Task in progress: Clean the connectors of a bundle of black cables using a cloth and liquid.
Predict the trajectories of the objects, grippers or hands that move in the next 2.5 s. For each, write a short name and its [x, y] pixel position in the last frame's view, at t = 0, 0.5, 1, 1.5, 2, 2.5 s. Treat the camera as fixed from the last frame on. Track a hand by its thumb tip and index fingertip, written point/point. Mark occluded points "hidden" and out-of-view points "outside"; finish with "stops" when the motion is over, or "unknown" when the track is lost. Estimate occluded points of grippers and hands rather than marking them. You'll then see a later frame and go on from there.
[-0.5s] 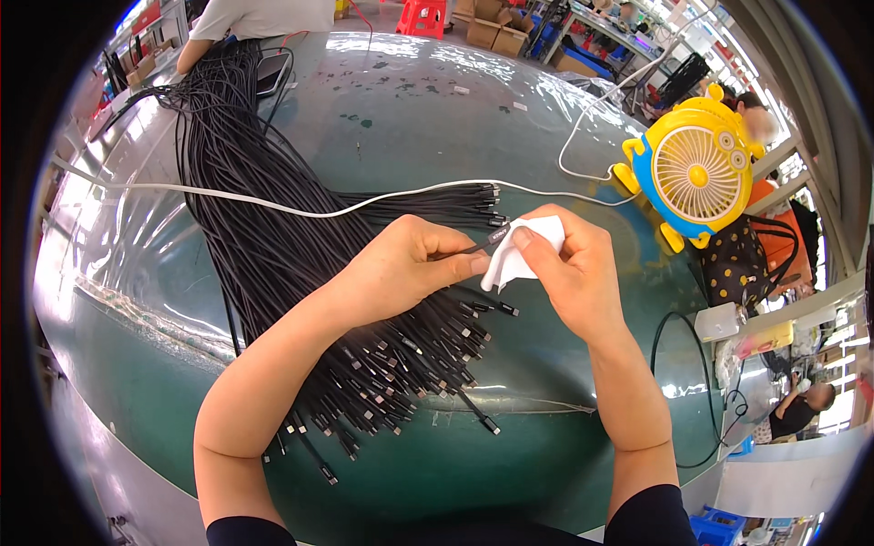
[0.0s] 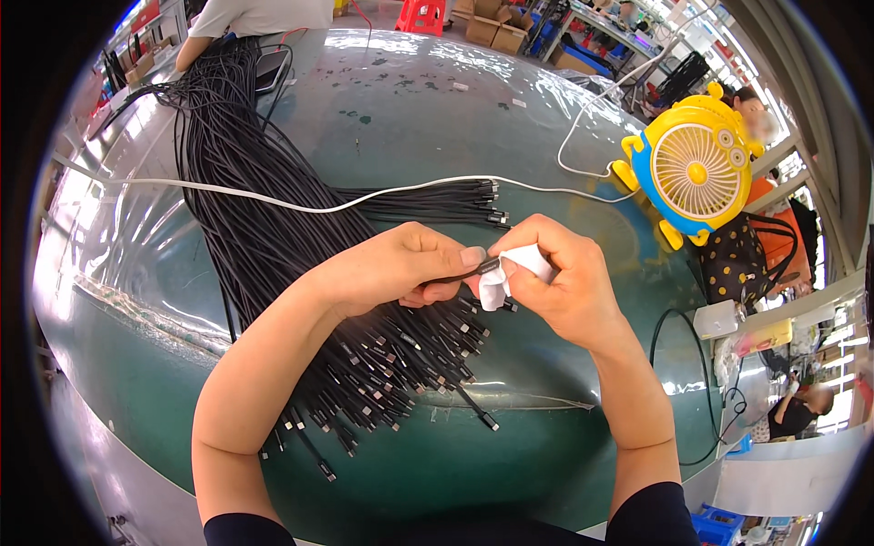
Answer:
white cleaning cloth: [513, 272] [513, 262] [514, 268] [564, 285] [588, 293] [750, 322]
black cable with metal connector: [481, 268] [494, 255] [492, 258] [429, 253] hidden hidden
left hand: [485, 254]/[479, 296] [490, 263]/[475, 275] [486, 264]/[473, 278] [466, 267]/[463, 260] [443, 214]/[435, 179] [421, 203]/[427, 173]
right hand: [509, 264]/[503, 251] [518, 254]/[508, 242] [513, 262]/[503, 247] [568, 269]/[555, 268] [592, 293]/[578, 285] [757, 320]/[751, 314]

